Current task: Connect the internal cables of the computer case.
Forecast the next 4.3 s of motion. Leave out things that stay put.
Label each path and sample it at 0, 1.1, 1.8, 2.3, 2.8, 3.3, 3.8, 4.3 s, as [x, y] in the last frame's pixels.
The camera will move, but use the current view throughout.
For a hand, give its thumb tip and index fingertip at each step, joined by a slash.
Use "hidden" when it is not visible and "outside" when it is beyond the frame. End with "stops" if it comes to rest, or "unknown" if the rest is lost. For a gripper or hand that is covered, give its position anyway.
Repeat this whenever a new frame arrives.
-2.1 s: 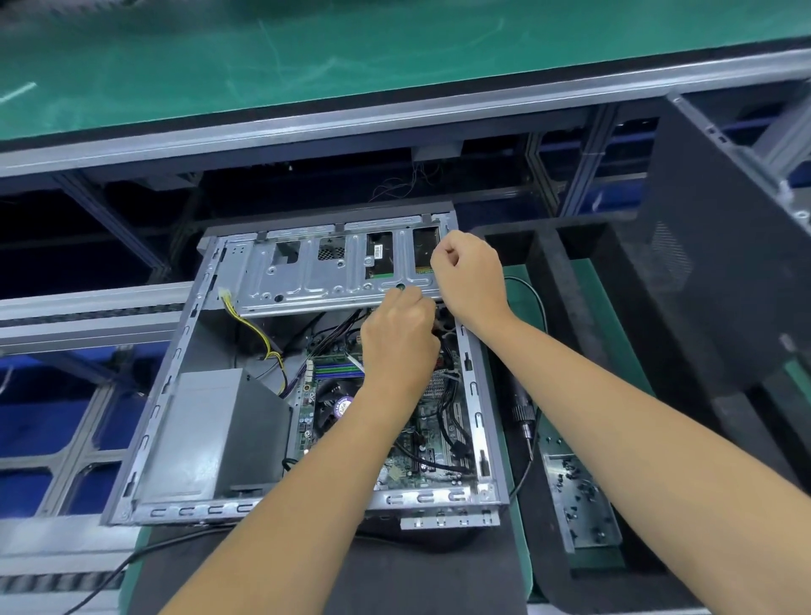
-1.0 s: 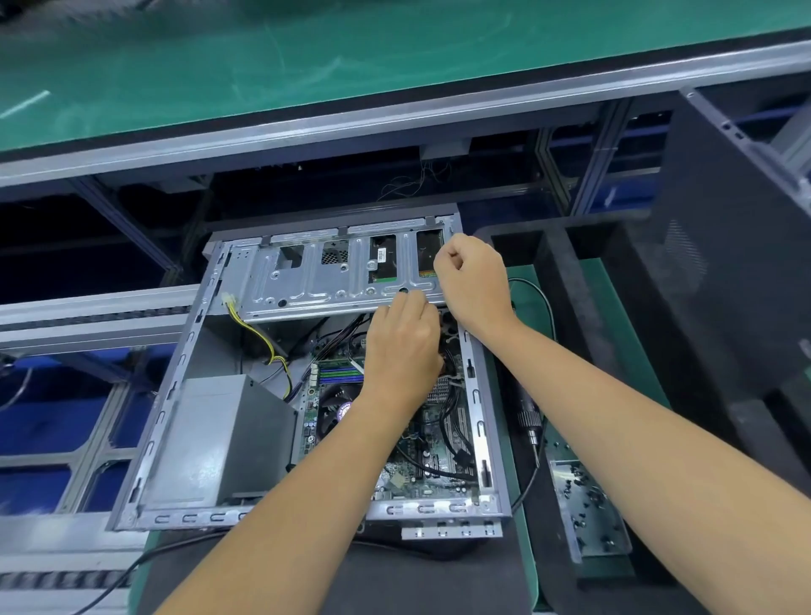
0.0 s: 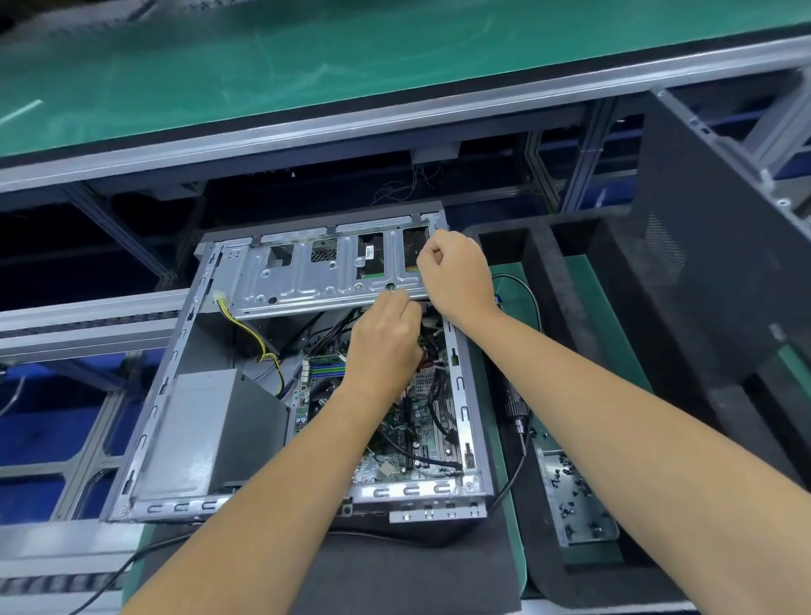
black power cable bundle with connectors: [433, 387] [435, 389] [437, 389] [434, 390] [435, 388] [377, 329] [304, 313] [260, 343]
left hand: [381, 342]/[405, 331] [403, 319]/[408, 324] [395, 327]/[404, 328] [383, 334]/[403, 337] [382, 330]/[399, 332] [334, 287]/[339, 265] [258, 266]/[260, 256] [216, 282]/[233, 261]
right hand: [432, 250]/[432, 267] [432, 249]/[431, 264] [433, 249]/[431, 265] [431, 251]/[430, 266] [432, 250]/[431, 268] [414, 256]/[413, 272] [355, 330]/[321, 308] [299, 350]/[313, 359]

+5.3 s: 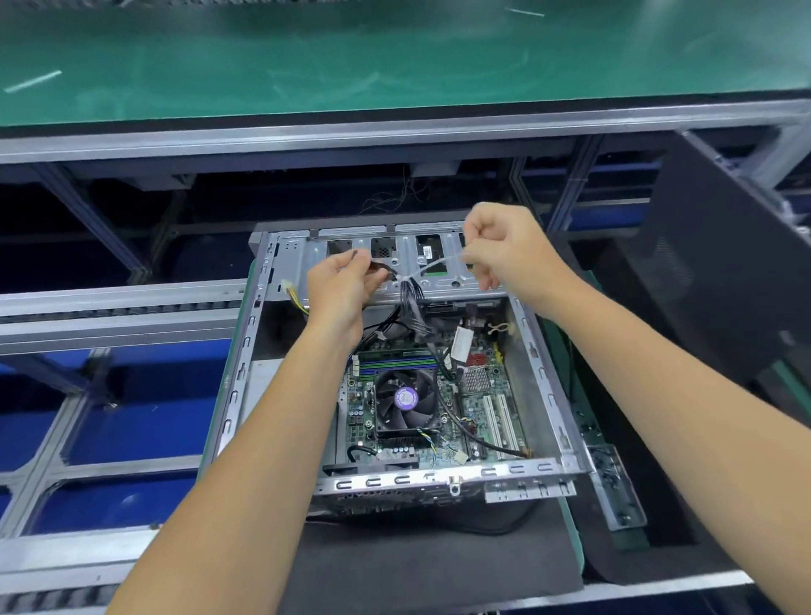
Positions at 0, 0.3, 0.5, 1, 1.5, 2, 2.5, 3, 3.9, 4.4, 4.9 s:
black power cable bundle with connectors: [405, 280] [409, 277] [406, 279] [417, 261] [429, 258] [439, 252] [468, 268] [473, 270] [446, 284] [455, 293] [469, 297]
left hand: [365, 252]/[366, 253] [363, 249]/[364, 249] [355, 250]/[360, 251] [357, 236]/[363, 240] [367, 206]/[386, 215] [427, 207]/[425, 227] [455, 245]/[452, 223] [458, 260]/[463, 241] [423, 262]/[431, 261] [445, 267]/[440, 245] [448, 282]/[457, 274]
right hand: [463, 248]/[474, 248] [411, 344]/[430, 307] [438, 303]/[441, 291] [487, 225]/[474, 223] [496, 246]/[473, 252] [421, 267]/[438, 246] [448, 235]/[450, 256] [462, 224]/[456, 244] [457, 245]/[451, 259] [463, 248]/[454, 259] [485, 258]/[483, 234]

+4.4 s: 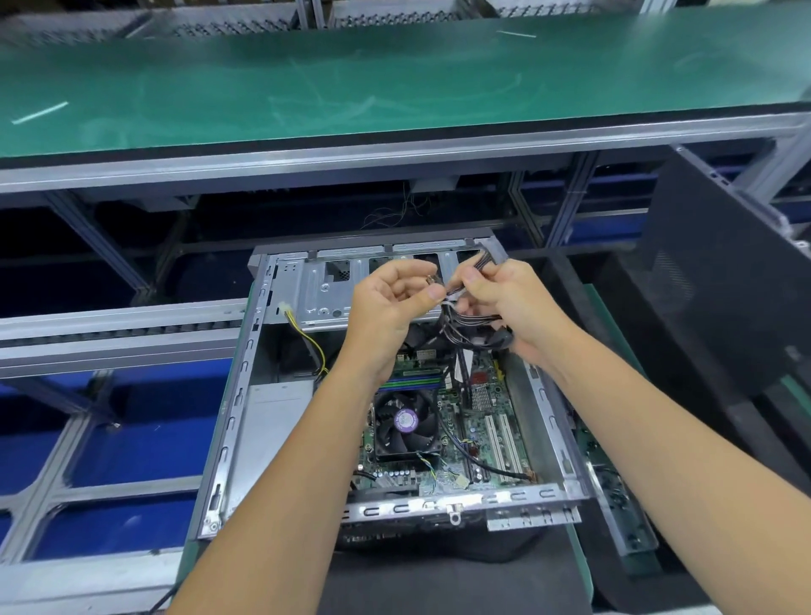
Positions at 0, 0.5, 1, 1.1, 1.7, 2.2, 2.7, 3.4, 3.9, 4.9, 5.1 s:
black power cable bundle with connectors: [452, 314] [466, 318] [462, 318] [461, 318] [453, 333] [443, 341] [446, 325] [426, 329] [431, 324] [394, 271] [397, 269]
left hand: [442, 289]/[436, 267] [446, 303]/[454, 296] [447, 299]/[454, 296] [453, 290]/[457, 297] [467, 305]/[462, 311] [448, 310]/[449, 319] [441, 308]/[450, 298] [416, 300]/[411, 304] [428, 290]/[418, 304] [368, 245]/[379, 261] [367, 242]/[378, 257]
right hand: [459, 269]/[450, 281] [482, 279]/[479, 255] [467, 268]/[458, 281] [465, 260]/[457, 278] [450, 250]/[442, 279] [448, 255]/[437, 285] [441, 260]/[436, 274] [424, 319]/[424, 321] [429, 297]/[436, 307] [439, 325]/[444, 340] [442, 306]/[444, 328]

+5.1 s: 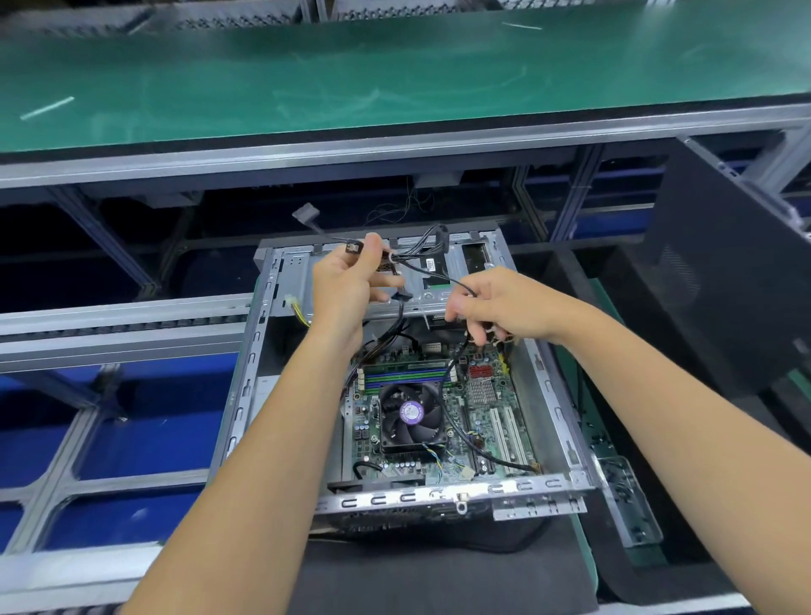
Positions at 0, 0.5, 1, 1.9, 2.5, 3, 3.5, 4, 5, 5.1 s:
black power cable bundle with connectors: [403, 261] [437, 290] [453, 318] [466, 330] [473, 352] [497, 393] [506, 387] [503, 330] [480, 330] [479, 331]
left hand: [373, 234]/[385, 249] [433, 262]/[433, 274] [435, 341]/[408, 340] [472, 278]/[475, 267] [459, 310]/[462, 316] [494, 362]/[505, 347] [500, 329]/[509, 335] [495, 333]/[514, 332] [498, 332]/[507, 330] [497, 333]/[507, 329]
right hand: [448, 298]/[450, 320] [407, 232]/[400, 229] [463, 223]/[455, 238] [482, 241]/[485, 245] [492, 278]/[488, 278] [487, 327]/[492, 310] [503, 306]/[490, 309] [498, 273]/[476, 282] stops

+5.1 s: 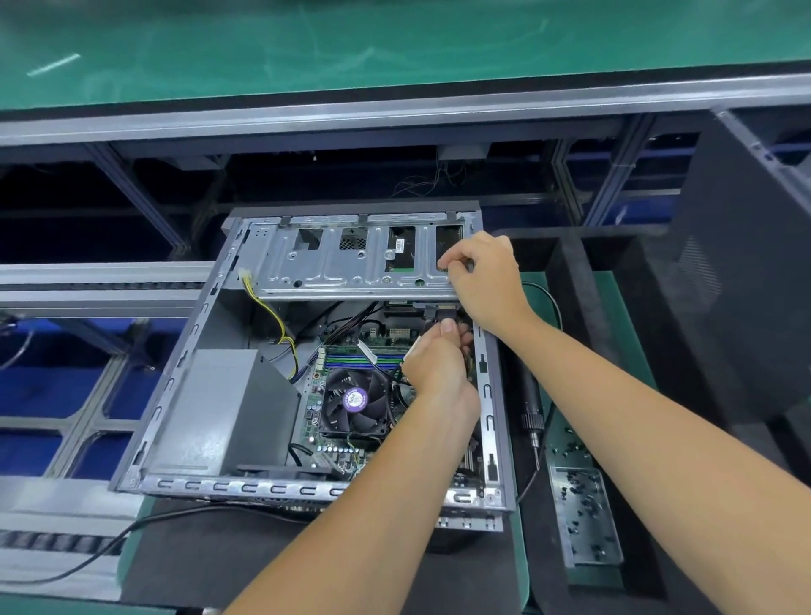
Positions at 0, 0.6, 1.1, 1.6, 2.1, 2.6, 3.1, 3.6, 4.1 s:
left hand: [454, 326]/[464, 323] [457, 326]/[464, 320] [457, 326]/[465, 323] [457, 321]/[465, 322] [455, 317]/[467, 321] [463, 309]/[465, 312] [459, 308]/[463, 325] [456, 326]/[465, 321] [456, 325]/[464, 319]

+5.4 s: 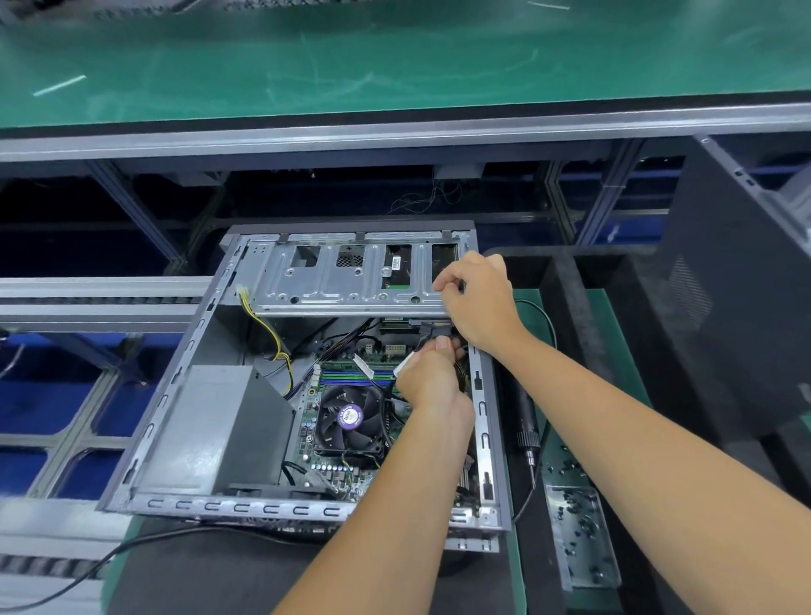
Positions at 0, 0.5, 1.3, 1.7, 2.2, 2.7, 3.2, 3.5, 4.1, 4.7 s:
left hand: [455, 348]/[458, 341] [456, 329]/[458, 342] [450, 327]/[457, 336] [453, 323]/[459, 333] [449, 328]/[459, 336] [452, 341]/[454, 339] [453, 341]/[453, 341] [450, 346]/[454, 341] [452, 342]/[448, 338] [451, 339]/[455, 335]

